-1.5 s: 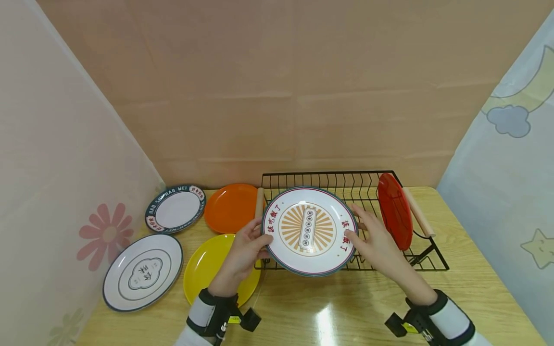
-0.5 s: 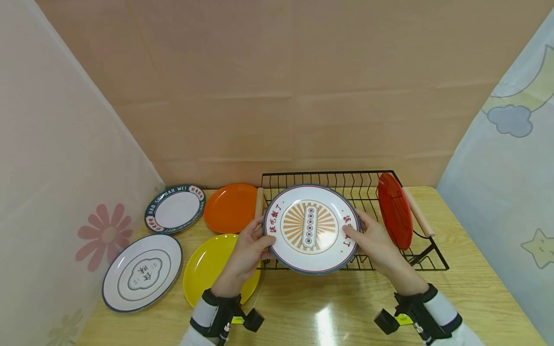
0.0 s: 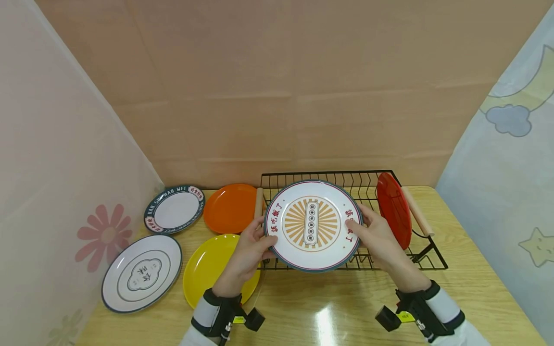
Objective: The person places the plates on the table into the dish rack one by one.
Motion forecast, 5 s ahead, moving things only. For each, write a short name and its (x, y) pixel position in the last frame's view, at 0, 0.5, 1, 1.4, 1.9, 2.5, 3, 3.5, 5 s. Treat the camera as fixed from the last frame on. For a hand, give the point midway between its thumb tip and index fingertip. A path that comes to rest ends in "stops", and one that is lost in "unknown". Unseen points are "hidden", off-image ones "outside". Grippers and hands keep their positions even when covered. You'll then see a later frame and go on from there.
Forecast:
white plate with orange sunburst pattern: (313, 225) (317, 216) (332, 206) (343, 199) (354, 194) (363, 193) (371, 194) (376, 198) (396, 201)
left hand: (279, 227) (278, 223) (274, 223) (266, 222) (253, 215) (261, 215) stops
right hand: (354, 212) (360, 203) (375, 189) (385, 183) (391, 177) (396, 173) (400, 172) (401, 177) (422, 178)

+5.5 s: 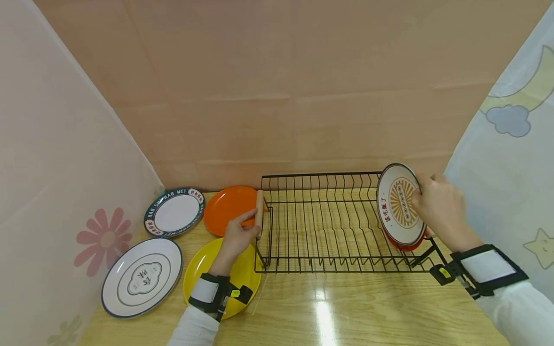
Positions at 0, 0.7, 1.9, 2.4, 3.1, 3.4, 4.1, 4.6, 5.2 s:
white plate with orange sunburst pattern: (402, 205) (399, 206) (397, 211) (397, 211) (399, 211) (398, 211) (396, 212) (394, 214) (389, 215)
right hand: (427, 182) (427, 182) (423, 186) (423, 184) (422, 180) (422, 180) (418, 183) (410, 185) (400, 187)

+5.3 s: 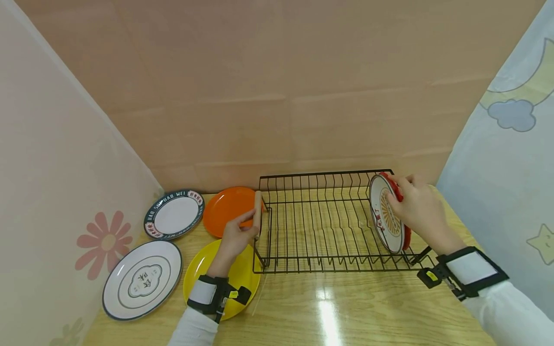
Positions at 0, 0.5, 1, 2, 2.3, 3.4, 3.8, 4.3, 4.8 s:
left hand: (260, 219) (260, 219) (260, 219) (260, 219) (261, 219) (261, 219) (259, 220) (225, 231) (207, 242)
right hand: (397, 186) (393, 187) (400, 185) (429, 203) (428, 212) (426, 216) stops

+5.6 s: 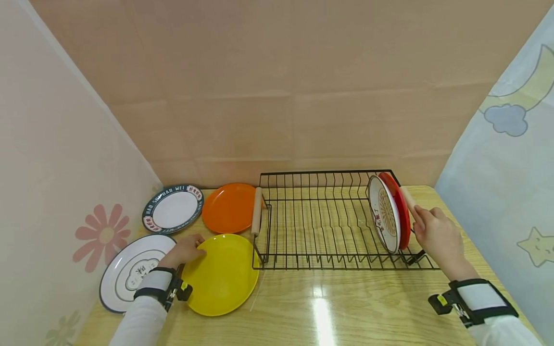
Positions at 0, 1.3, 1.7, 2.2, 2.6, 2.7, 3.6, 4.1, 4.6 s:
yellow plate: (220, 275) (218, 275) (215, 272) (214, 262) (213, 254) (212, 252) (204, 241) (209, 238) (223, 235)
left hand: (205, 253) (197, 254) (191, 256) (186, 252) (181, 250) (180, 249) (170, 239) (176, 234) (189, 229)

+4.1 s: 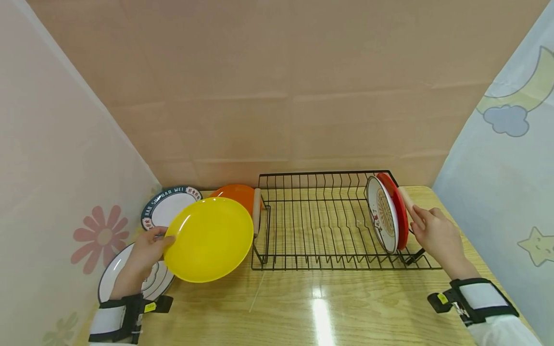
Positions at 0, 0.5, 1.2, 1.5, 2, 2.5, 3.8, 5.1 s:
yellow plate: (209, 239) (223, 236) (249, 234) (257, 234) (270, 236) (283, 234) (304, 234) (306, 228)
left hand: (175, 235) (189, 230) (214, 226) (222, 227) (235, 227) (248, 225) (269, 227) (265, 222)
right hand: (424, 218) (425, 218) (427, 214) (426, 211) (407, 211) (379, 215) (343, 229) (347, 220)

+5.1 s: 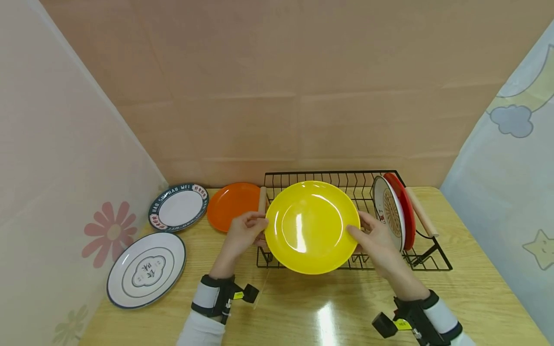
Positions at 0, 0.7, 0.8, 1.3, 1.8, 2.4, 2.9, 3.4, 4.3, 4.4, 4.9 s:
yellow plate: (312, 227) (322, 218) (323, 217) (332, 206) (343, 199) (356, 196) (364, 196) (371, 197) (380, 200) (381, 202) (382, 206)
left hand: (271, 220) (258, 215) (259, 214) (262, 212) stops
right hand: (353, 220) (362, 209) (363, 208) (370, 194) (377, 185) (383, 181) (387, 179) (394, 179) (402, 182) stops

